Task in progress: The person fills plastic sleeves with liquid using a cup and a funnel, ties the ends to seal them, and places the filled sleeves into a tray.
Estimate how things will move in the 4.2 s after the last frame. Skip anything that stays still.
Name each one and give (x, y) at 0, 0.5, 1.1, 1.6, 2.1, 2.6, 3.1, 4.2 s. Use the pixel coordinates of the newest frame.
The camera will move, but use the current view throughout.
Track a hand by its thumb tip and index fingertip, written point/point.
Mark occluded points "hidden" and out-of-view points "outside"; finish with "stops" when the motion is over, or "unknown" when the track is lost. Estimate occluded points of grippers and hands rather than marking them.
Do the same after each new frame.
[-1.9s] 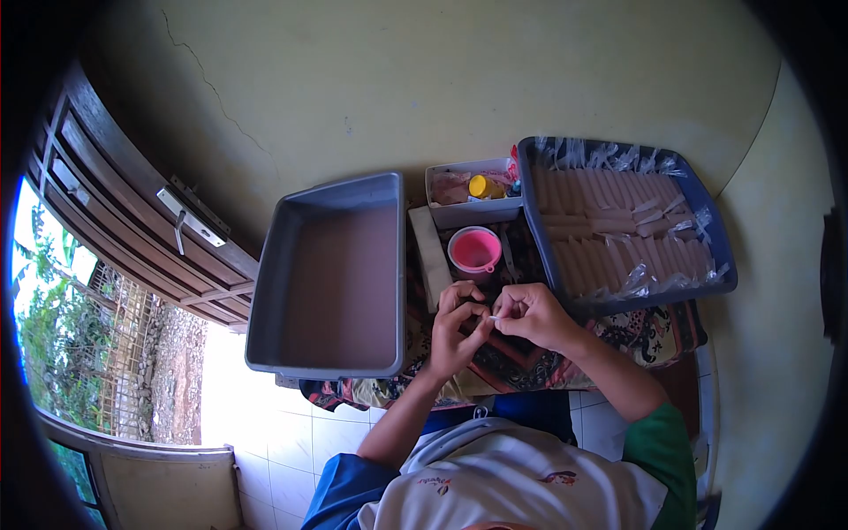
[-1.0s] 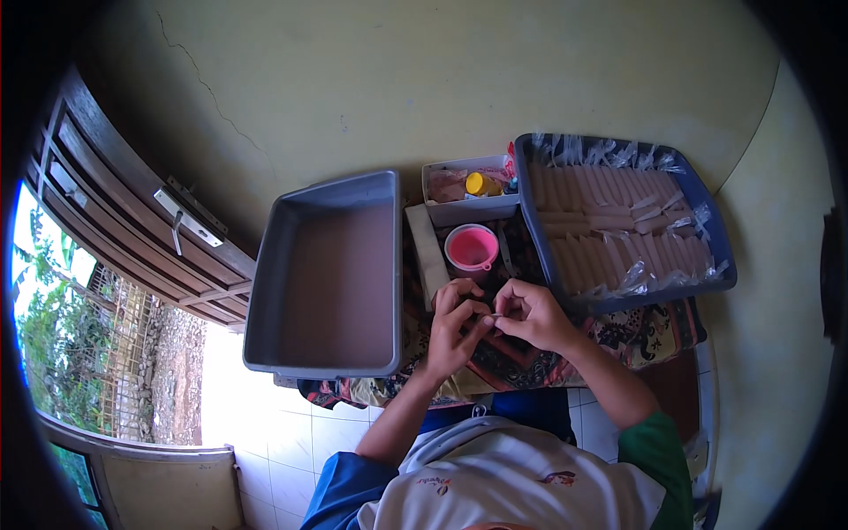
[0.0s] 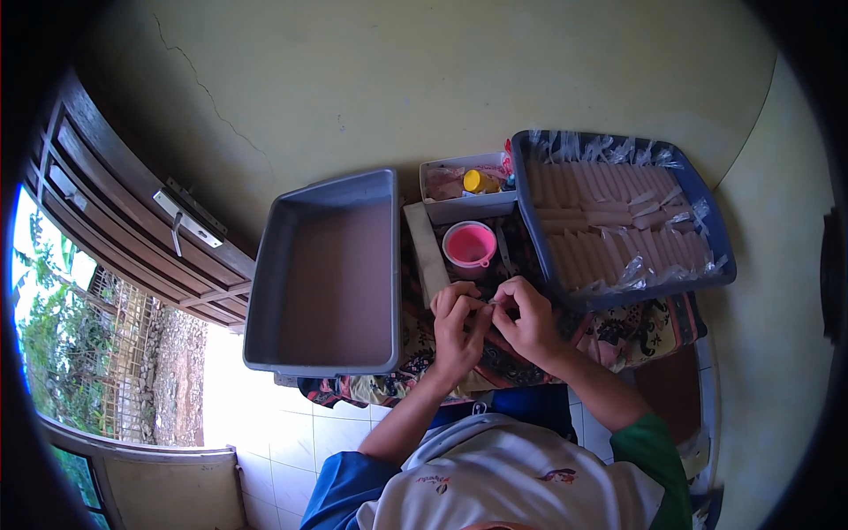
left hand: (489, 311)/(481, 309) (491, 308)/(493, 304) (473, 304)/(475, 299) (472, 311)/(475, 301) (486, 310)/(485, 296) (473, 303)/(477, 303) (487, 308)/(488, 297) (489, 304)/(490, 300)
right hand: (493, 308)/(498, 297) (496, 306)/(505, 298) (490, 333)/(487, 322) (491, 318)/(491, 302) (490, 308)/(494, 304) (489, 329)/(493, 325) (494, 313)/(494, 302) (488, 318)/(494, 311)

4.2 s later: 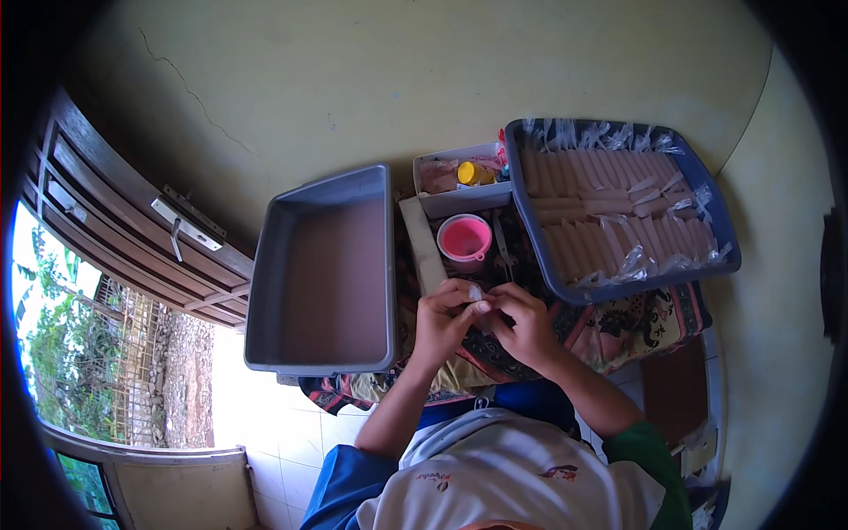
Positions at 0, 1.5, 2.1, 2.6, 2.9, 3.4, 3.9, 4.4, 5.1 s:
plastic sleeve: (477, 302) (650, 243) (694, 198) (689, 198) (690, 199) (689, 205) (682, 207) stops
left hand: (483, 298)/(484, 295) (629, 247)/(628, 225) (679, 203)/(679, 188) (663, 209)/(672, 205) (661, 209)/(669, 208) (652, 214)/(665, 216) (655, 215)/(667, 212) (659, 212)/(671, 201) (656, 215)/(670, 203)
right hand: (483, 314)/(488, 306) (681, 236)/(700, 223) (718, 188)/(720, 183) (714, 184)/(714, 181) (720, 185)/(719, 182) (711, 191)/(709, 190) (699, 201)/(699, 197) stops

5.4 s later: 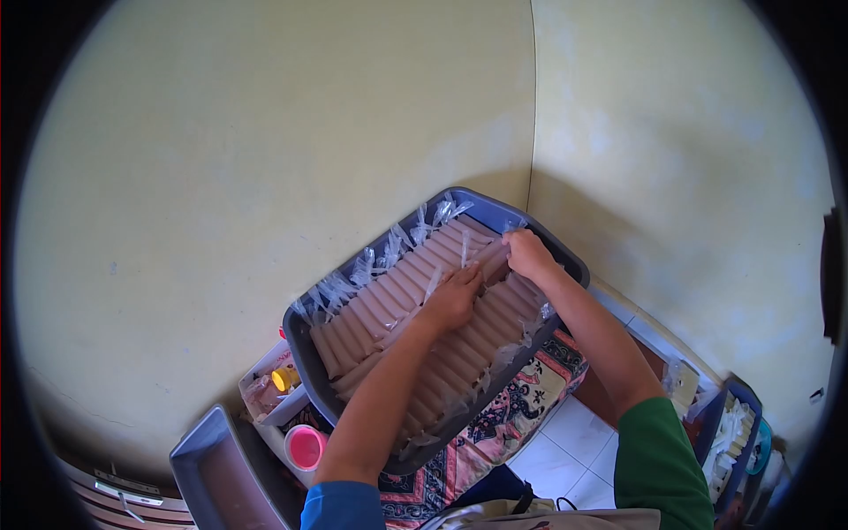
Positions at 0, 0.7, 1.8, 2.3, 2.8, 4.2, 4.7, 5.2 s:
left hand: (471, 296)/(479, 272) (474, 296)/(480, 271) (452, 332)/(443, 306) (359, 462)/(342, 442) (323, 500)/(307, 490) (313, 492)/(296, 481) (315, 488)/(306, 482) (318, 487)/(303, 472)
right hand: (512, 252)/(507, 244) (512, 249)/(509, 244) (493, 281)/(493, 277) (356, 444)/(350, 442) (320, 491)/(310, 491) (317, 485)/(311, 482) stops

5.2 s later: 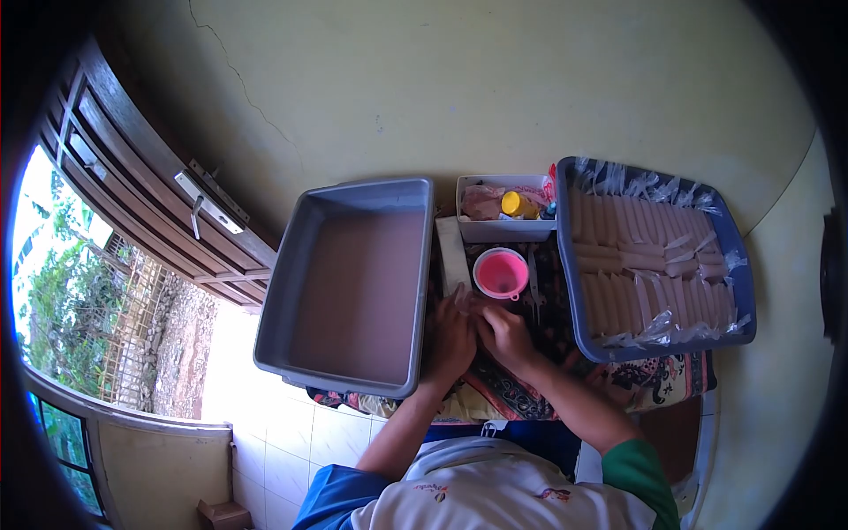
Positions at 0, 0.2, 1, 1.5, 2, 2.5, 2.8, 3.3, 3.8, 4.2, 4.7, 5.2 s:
pink funnel: (501, 274) (501, 274) (501, 274) (501, 274) (501, 274) (501, 274) (500, 272) (498, 270) (518, 251) (541, 242) (543, 256) (520, 265)
plastic sleeve: (462, 297) (462, 300) (510, 345) (492, 362) (492, 359) (493, 357) (492, 358) (491, 358) (496, 354) (504, 342) (502, 336) (495, 335)
left hand: (470, 318)/(469, 295) (471, 321)/(468, 295) (471, 319)/(473, 301) (491, 343)/(493, 335) (489, 335)/(490, 331) (485, 334)/(483, 331) (485, 337)/(483, 334) (485, 338)/(484, 334) (491, 327)/(488, 322) (497, 311)/(495, 305) (501, 308)/(497, 300) (498, 302)/(499, 294)
right hand: (480, 319)/(473, 307) (478, 325)/(477, 316) (534, 339)/(530, 336) (514, 344)/(511, 338) (509, 333)/(503, 326) (510, 306)/(508, 290) (511, 299)/(510, 292) (511, 289)/(512, 283) (529, 287)/(530, 279) (567, 277)/(563, 269) (579, 288)/(572, 279) (553, 304)/(552, 295)

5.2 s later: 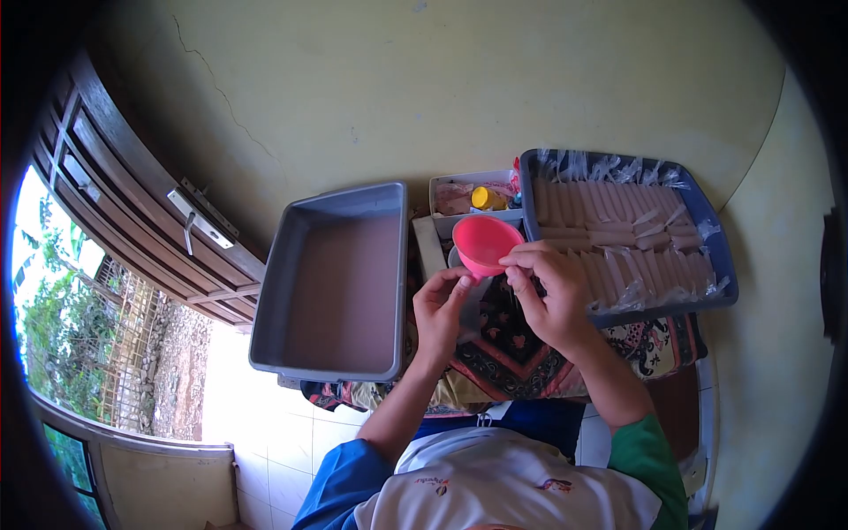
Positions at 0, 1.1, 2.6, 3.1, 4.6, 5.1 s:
pink funnel: (486, 245) (450, 286) (477, 277) (488, 254) (483, 225) (487, 223)
clear plastic cup: (466, 262) (476, 261) (489, 207) (495, 183) (488, 159) (490, 158)
plastic sleeve: (470, 311) (470, 340) (477, 335) (487, 311) (484, 293) (485, 294)
left hand: (470, 280)/(470, 273) (458, 317)/(458, 303) (481, 311)/(481, 297) (491, 287)/(490, 278) (484, 262)/(484, 252) (487, 262)/(485, 252)
right hand: (514, 269)/(511, 260) (492, 275)/(489, 301) (512, 219)/(512, 242) (523, 192)/(524, 217) (518, 165)/(533, 195) (521, 165)/(539, 196)

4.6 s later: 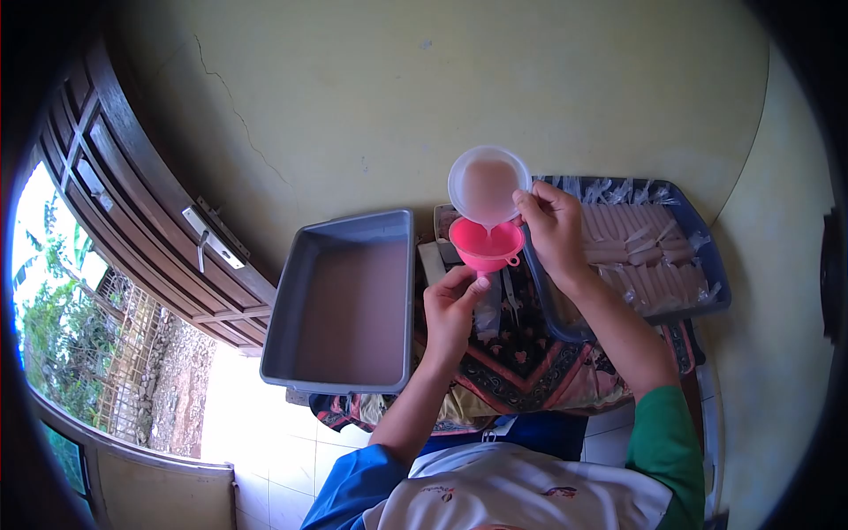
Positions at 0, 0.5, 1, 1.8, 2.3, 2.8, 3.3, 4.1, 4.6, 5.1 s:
pink funnel: (486, 244) (489, 242) (490, 242) (489, 243) (491, 243) (490, 243) (486, 243) (447, 248) (469, 251) (495, 253)
clear plastic cup: (489, 185) (491, 185) (491, 185) (494, 182) (495, 184) (493, 185) (492, 181) (477, 284) stops
plastic sleeve: (488, 306) (488, 307) (489, 307) (489, 308) (490, 308) (490, 308) (487, 310) (464, 318) stops
left hand: (487, 278)/(487, 270) (490, 278)/(488, 269) (489, 278)/(487, 269) (490, 279)/(490, 268) (490, 279)/(490, 269) (490, 278)/(490, 269) (486, 278)/(486, 271) (455, 282)/(454, 272) (467, 285)/(466, 274) (463, 286)/(464, 282)
right hand: (515, 191)/(529, 216) (518, 190)/(534, 217) (517, 191)/(533, 218) (519, 190)/(526, 217) (520, 193)/(533, 221) (519, 194)/(536, 219) (517, 193)/(529, 221) (485, 283)/(486, 302) (495, 289)/(513, 263) (498, 279)/(509, 268)

